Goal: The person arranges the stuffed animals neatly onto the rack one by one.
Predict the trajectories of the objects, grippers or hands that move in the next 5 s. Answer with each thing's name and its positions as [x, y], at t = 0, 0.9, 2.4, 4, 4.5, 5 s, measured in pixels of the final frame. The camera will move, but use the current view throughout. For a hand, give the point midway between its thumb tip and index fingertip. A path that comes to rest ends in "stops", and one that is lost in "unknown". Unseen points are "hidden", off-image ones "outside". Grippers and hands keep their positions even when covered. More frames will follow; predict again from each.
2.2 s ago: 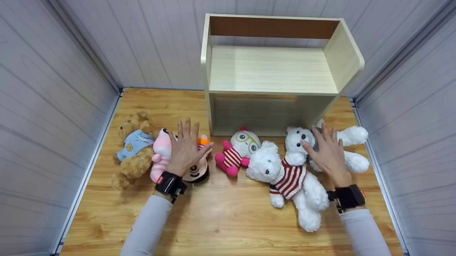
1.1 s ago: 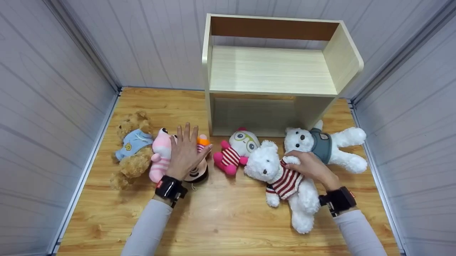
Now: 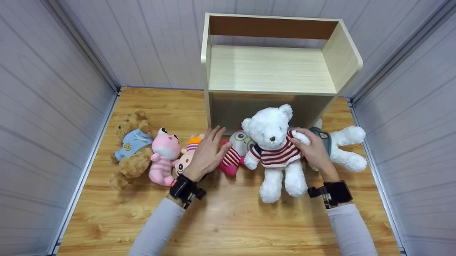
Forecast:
white teddy bear in red striped sweater: [276, 153] [264, 149] [262, 142] [285, 103] [280, 107] [281, 108]
left hand: [226, 134] [243, 144] [242, 145] [240, 163] stops
right hand: [290, 134] [279, 132] [269, 144] [292, 102] [289, 114] [284, 124]

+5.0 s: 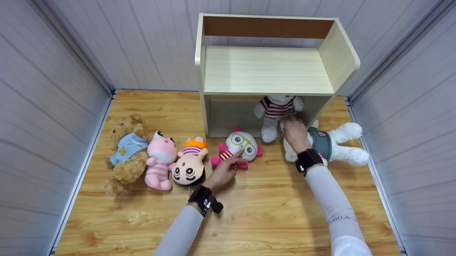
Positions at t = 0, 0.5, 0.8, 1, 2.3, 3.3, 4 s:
white teddy bear in gray-green shirt: [321, 144] [321, 144] [321, 144] [321, 144] [319, 150] [318, 160] [307, 155]
left hand: [239, 165] [239, 166] [239, 163] [239, 160] [230, 151] [231, 151] [233, 148]
right hand: [281, 125] [288, 123] [305, 130] [313, 132] [315, 141] [317, 149] [312, 150]

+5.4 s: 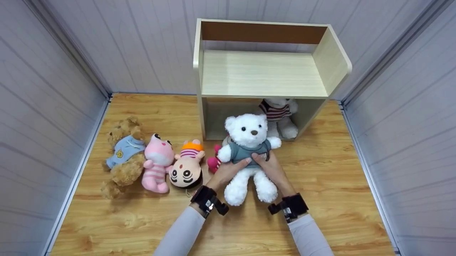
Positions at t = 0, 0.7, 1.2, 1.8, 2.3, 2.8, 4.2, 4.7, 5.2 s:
white teddy bear in gray-green shirt: [249, 154] [239, 157] [239, 157] [228, 148] [231, 147] [238, 142] [252, 129] [253, 112] [250, 111]
pink and white plush panda with glasses: [215, 161] [215, 161] [215, 161] [245, 164] [241, 168] [239, 171] [229, 167] stops
left hand: [242, 152] [229, 153] [230, 154] [219, 146] [224, 145] [230, 141] [230, 145] [224, 146] [229, 151]
right hand: [254, 148] [247, 160] [251, 159] [252, 146] unknown

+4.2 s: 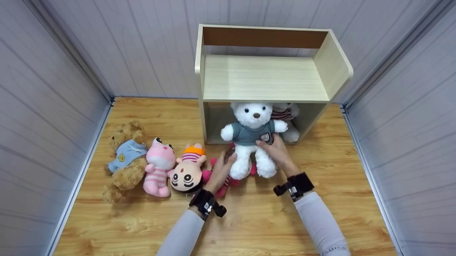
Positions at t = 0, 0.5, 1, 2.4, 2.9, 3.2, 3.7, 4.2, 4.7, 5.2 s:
white teddy bear in gray-green shirt: [254, 133] [255, 116] [251, 115] [247, 115] stops
left hand: [232, 149] [226, 150] [230, 155] [230, 155] [231, 153] [234, 151] [218, 149] [171, 136] [143, 139] [127, 147]
right hand: [258, 135] [259, 116] [257, 112] [257, 121] [259, 131] [259, 133] [264, 136] [272, 139] [275, 140] [276, 141]

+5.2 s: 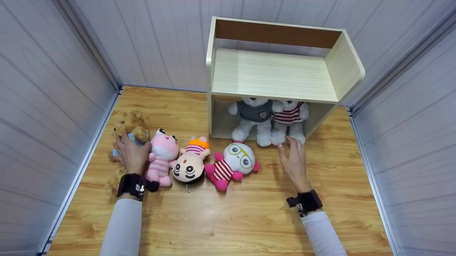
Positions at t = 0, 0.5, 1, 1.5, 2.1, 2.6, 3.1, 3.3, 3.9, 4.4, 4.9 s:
brown teddy bear in light blue shirt: [130, 146] [128, 147] [129, 144] [136, 132] [170, 132] [190, 133] [208, 138] [211, 138] [217, 140] [220, 141] [235, 144]
left hand: [133, 135] [129, 138] [125, 137] [133, 129] [160, 138] [190, 135] [207, 142] [214, 143] [224, 146] [227, 148] [231, 150]
right hand: [280, 139] [279, 140] [280, 140] [278, 139] [271, 137] [264, 135] [258, 131] [257, 131] [253, 131] [254, 132] [268, 130]

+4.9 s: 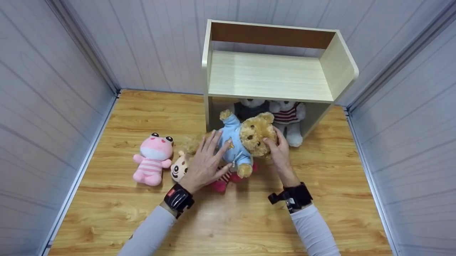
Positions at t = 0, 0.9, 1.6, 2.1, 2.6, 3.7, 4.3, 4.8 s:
brown teddy bear in light blue shirt: [232, 145] [240, 155] [236, 151] [231, 147] [229, 141] [237, 122] [231, 114] [229, 114]
pink and white plush panda with glasses: [229, 175] [229, 175] [229, 175] [229, 175] [229, 175] [229, 175] [224, 163] [228, 162]
left hand: [228, 151] [224, 142] [230, 149] [224, 147] [222, 142] [211, 140] [222, 163] [229, 167]
right hand: [265, 130] [266, 126] [255, 115] [275, 130] [246, 146] [240, 131] [234, 115] [234, 114]

